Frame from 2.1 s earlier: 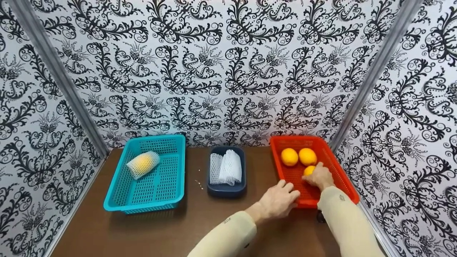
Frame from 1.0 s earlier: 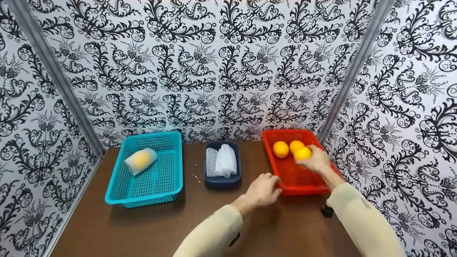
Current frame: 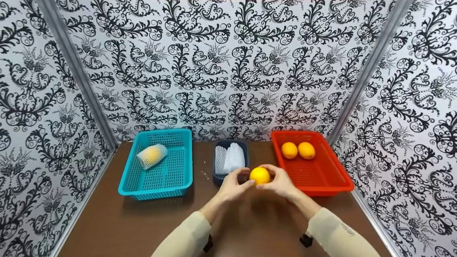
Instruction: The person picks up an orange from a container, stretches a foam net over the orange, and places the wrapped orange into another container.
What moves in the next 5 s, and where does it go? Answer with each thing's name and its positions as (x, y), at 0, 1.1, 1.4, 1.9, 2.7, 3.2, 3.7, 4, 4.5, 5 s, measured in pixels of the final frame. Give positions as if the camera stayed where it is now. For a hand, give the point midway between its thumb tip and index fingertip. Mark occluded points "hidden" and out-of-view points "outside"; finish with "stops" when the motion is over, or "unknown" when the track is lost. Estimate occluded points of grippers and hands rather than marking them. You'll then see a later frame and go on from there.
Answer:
orange: (260, 176) (237, 199) stops
left hand: (254, 178) (238, 201) (237, 201) (235, 186) (234, 161) (235, 162) (235, 164) (234, 161) (233, 156) (230, 154)
right hand: (259, 179) (237, 202) stops

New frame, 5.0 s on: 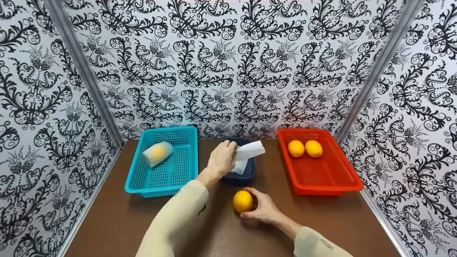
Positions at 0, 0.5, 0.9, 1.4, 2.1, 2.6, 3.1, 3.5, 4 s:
white foam net: (248, 151) (244, 157) (238, 166) (237, 177) (239, 177) (240, 180) (240, 186) (243, 189) (246, 185)
left hand: (236, 152) (233, 155) (228, 166) (226, 172) (226, 167) (233, 173) unknown
right hand: (243, 204) (250, 191) (255, 175) (248, 181) (248, 177) (252, 176) (250, 180) (249, 182) (251, 175)

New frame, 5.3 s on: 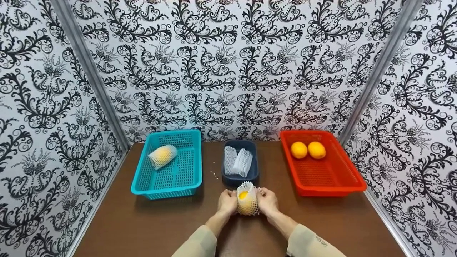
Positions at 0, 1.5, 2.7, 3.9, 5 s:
orange: (247, 201) (245, 192) (243, 189) (253, 179) (253, 180)
white foam net: (247, 198) (244, 191) (243, 191) (252, 182) (254, 181)
left hand: (236, 196) (238, 190) (240, 193) (246, 178) (253, 183)
right hand: (257, 195) (256, 183) (256, 184) (257, 179) (258, 179)

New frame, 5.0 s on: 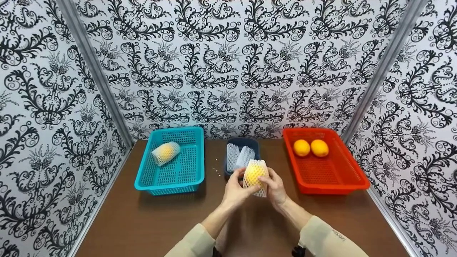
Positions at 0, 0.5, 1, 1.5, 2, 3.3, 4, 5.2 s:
orange: (255, 177) (251, 181) (242, 178) (220, 168) (189, 160) (168, 168) (168, 170) (172, 177)
white foam net: (256, 178) (251, 183) (243, 180) (221, 169) (190, 162) (169, 169) (169, 170) (172, 177)
left hand: (255, 180) (253, 185) (244, 180) (221, 169) (191, 162) (166, 170) (168, 170) (219, 161)
right hand: (260, 176) (255, 182) (250, 179) (234, 179) (214, 186) (197, 187) (197, 187) (253, 153)

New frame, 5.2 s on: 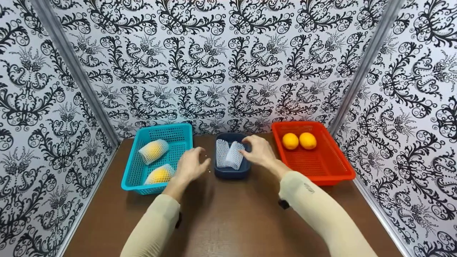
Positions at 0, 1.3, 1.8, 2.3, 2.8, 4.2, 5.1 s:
orange: (290, 141) (290, 140) (290, 139) (290, 139) (289, 138) (291, 134) (267, 147)
left hand: (208, 157) (282, 170) (292, 179) (296, 178) (296, 179) (289, 177) (261, 155)
right hand: (243, 148) (296, 144) (295, 142) (291, 139) (288, 139) (290, 136) (266, 148)

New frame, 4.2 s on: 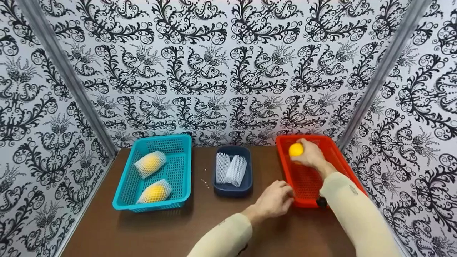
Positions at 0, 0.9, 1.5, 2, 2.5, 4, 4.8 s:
orange: (296, 151) (270, 167) (248, 180) (240, 194) (238, 211) (236, 215) (237, 216)
left hand: (294, 200) (263, 176) (249, 181) (243, 196) (240, 213) (228, 186) (232, 169)
right hand: (295, 152) (269, 168) (250, 182) (243, 197) (238, 213) (236, 216) (235, 219)

